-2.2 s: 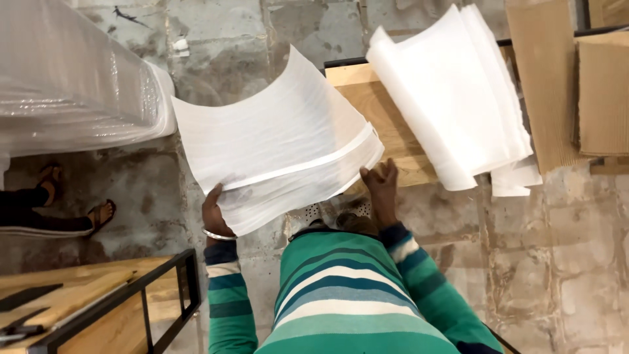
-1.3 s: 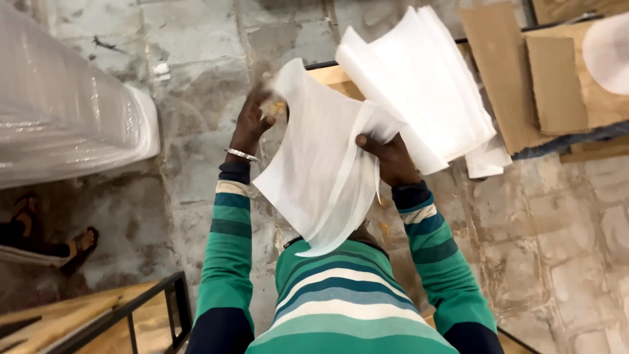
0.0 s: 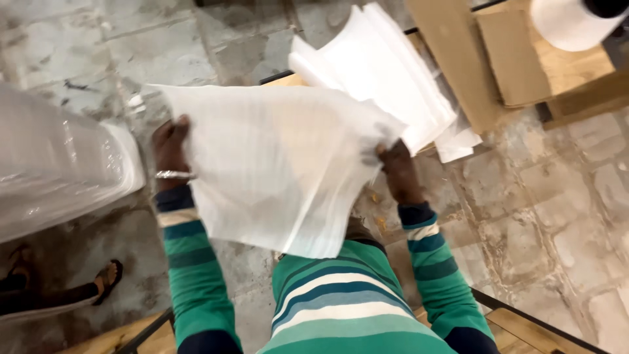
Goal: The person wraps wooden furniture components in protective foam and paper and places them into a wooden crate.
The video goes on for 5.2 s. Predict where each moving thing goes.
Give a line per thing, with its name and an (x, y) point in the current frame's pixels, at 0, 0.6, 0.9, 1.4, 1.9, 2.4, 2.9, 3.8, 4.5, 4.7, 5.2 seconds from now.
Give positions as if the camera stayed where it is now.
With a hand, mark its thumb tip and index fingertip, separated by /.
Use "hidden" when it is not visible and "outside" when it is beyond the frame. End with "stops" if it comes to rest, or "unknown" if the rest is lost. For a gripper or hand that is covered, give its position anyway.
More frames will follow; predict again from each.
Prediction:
small white foam sheet: (280, 162) (231, 193) (254, 200) (279, 190) (405, 246) outside outside outside outside outside outside
short corrugated cardboard sheet: (454, 57) (459, 50) (464, 41) (512, 79) (550, 277) outside outside outside outside outside outside
left hand: (184, 118)/(189, 128) (162, 195)/(168, 198) (192, 203)/(194, 198) (237, 184)/(222, 207) (405, 282)/(398, 274) outside outside outside outside outside outside
right hand: (380, 143)/(378, 129) (467, 112)/(467, 106) (520, 86)/(519, 81) (557, 122)/(551, 119) outside outside outside outside outside outside outside

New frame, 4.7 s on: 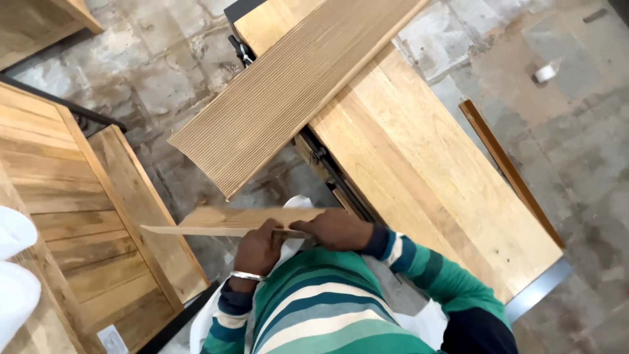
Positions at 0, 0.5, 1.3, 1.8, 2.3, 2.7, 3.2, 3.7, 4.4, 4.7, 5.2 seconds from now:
small white foam sheet: (285, 251) (221, 270) (485, 194) (430, 166) (466, 170) (466, 174) stops
short corrugated cardboard sheet: (241, 221) (365, 231) outside (585, 186) (451, 171) (455, 177) (454, 178) (454, 184) stops
left hand: (282, 235)/(281, 228) (316, 300)/(354, 283) (495, 107)/(503, 85) (387, 154)/(383, 154) (379, 167)/(377, 168) (382, 165)/(381, 166) (381, 166)/(380, 168) (384, 168)/(382, 171) stops
right hand: (315, 246)/(293, 222) (430, 305)/(440, 279) outside (546, 282)/(558, 261) (445, 249)/(439, 224) (437, 245)/(442, 230) (429, 248)/(441, 233) (423, 231)/(424, 206) (418, 226)/(419, 205) (418, 225)/(419, 205) (401, 218)/(415, 206)

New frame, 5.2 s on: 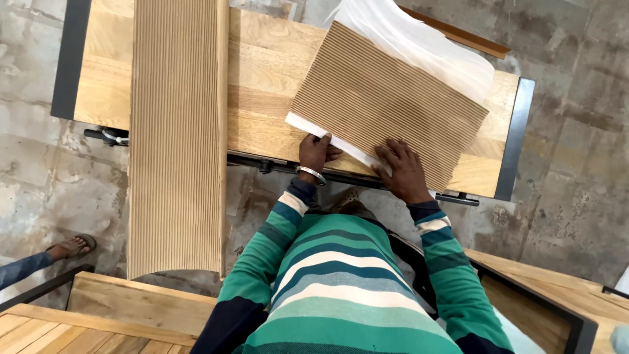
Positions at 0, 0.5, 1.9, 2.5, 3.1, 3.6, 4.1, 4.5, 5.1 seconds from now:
small white foam sheet: (395, 88) (399, 94) (388, 79) (399, 82) (401, 76) (399, 75) (399, 74) (399, 74) (403, 69)
short corrugated cardboard sheet: (389, 104) (393, 104) (384, 103) (393, 99) (393, 98) (394, 96) (394, 95) (394, 92) (402, 87)
left hand: (328, 133)/(330, 135) (346, 150)/(342, 131) (343, 127)/(339, 126) (342, 128)/(345, 125) (347, 125)/(341, 122) (344, 120)/(345, 115) (348, 116)/(345, 112) (348, 112)/(348, 106) (355, 103)/(350, 98)
right hand: (375, 167)/(377, 147) (378, 162)/(379, 151) (376, 159)/(379, 150) (382, 145)/(385, 143) (383, 155)/(387, 148) (391, 136)/(393, 137) (392, 145)/(397, 137) (397, 130)/(398, 129) (393, 128)/(401, 122)

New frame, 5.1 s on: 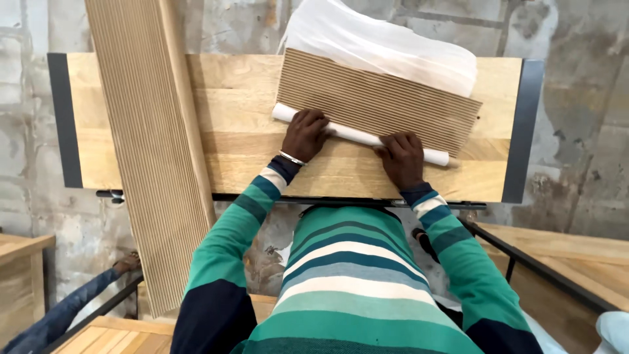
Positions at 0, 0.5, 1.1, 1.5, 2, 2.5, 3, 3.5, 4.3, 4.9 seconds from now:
small white foam sheet: (375, 84) (376, 79) (373, 75) (373, 75) (368, 81) (369, 96) (368, 92) (374, 98) (375, 92) (371, 107)
short corrugated cardboard sheet: (377, 103) (377, 97) (377, 91) (377, 94) (375, 101) (372, 114) (375, 110) (377, 116) hidden hidden
left hand: (330, 129)/(325, 124) (332, 120)/(326, 114) (318, 116)/(322, 100) (325, 105)/(319, 98) (331, 124)/(331, 107) (334, 129)/(336, 114) (338, 119)/(336, 108) (394, 81)/(395, 43) (387, 106)/(389, 94) (362, 132)/(366, 120)
right hand: (375, 148)/(383, 140) (381, 127)/(388, 127) (387, 125)/(389, 115) (382, 126)/(395, 114) (383, 122)/(394, 118) (379, 139)/(392, 130) (381, 137)/(390, 124) (386, 137)/(393, 125) (383, 125)/(392, 119) (382, 142)/(388, 124)

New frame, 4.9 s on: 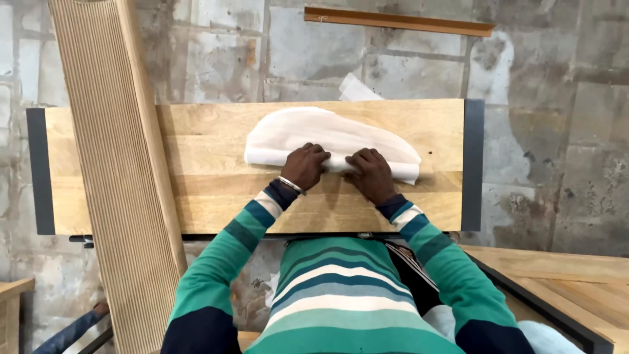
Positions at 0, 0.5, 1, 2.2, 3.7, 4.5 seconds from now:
small white foam sheet: (332, 146) (333, 150) (335, 151) (335, 181) (268, 351) outside
short corrugated cardboard sheet: hidden hidden (429, 167) (424, 236) outside outside
left hand: (326, 169)/(328, 157) (330, 160)/(329, 148) (337, 161)/(336, 149) (328, 181)/(334, 173) (253, 345)/(270, 343) outside
right hand: (345, 177)/(348, 161) (343, 166)/(348, 152) (344, 156)/(348, 151) (333, 206)/(344, 188) outside outside

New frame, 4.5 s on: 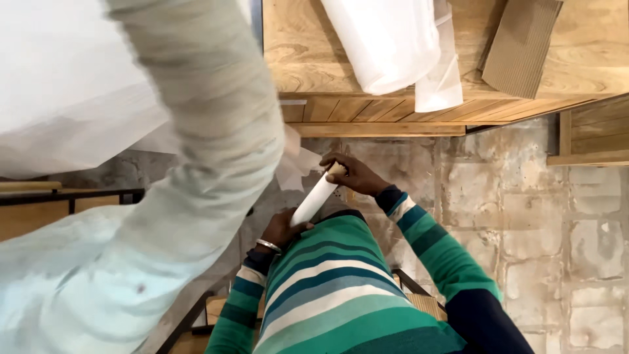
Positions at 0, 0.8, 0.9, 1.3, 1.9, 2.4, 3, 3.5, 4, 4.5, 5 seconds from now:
small white foam sheet: (308, 206) (350, 171) (356, 172) (366, 167) (362, 186) (368, 177) (321, 159) (313, 164) (344, 187) stops
short corrugated cardboard sheet: (337, 170) (368, 125) (374, 124) (384, 120) (408, 126) (425, 123) (362, 107) (346, 104) (373, 120) (372, 127) (375, 125)
large white foam wrapping sheet: (74, 84) (74, 84) (74, 84) (74, 84) (231, 128) (154, 209) (180, 203) (202, 227) (235, 270) (244, 289) (230, 327)
left hand: (311, 225)/(305, 216) (360, 187)/(348, 178) (366, 183)/(352, 176) (378, 180)/(360, 170) (339, 132)/(333, 100) (222, 240)/(181, 237) (283, 181)/(267, 185) (277, 206)/(283, 210) (307, 244)/(320, 243) (312, 233)/(315, 229) (323, 229)/(319, 227)
right hand: (326, 182)/(321, 166) (362, 164)/(356, 146) (362, 160)/(356, 151) (371, 158)/(363, 154) (386, 157)/(381, 154) (396, 152)/(392, 144) (340, 141)/(337, 126) (331, 143)/(325, 131) (361, 160)/(352, 149) (362, 168)/(353, 158) (362, 166)/(354, 156)

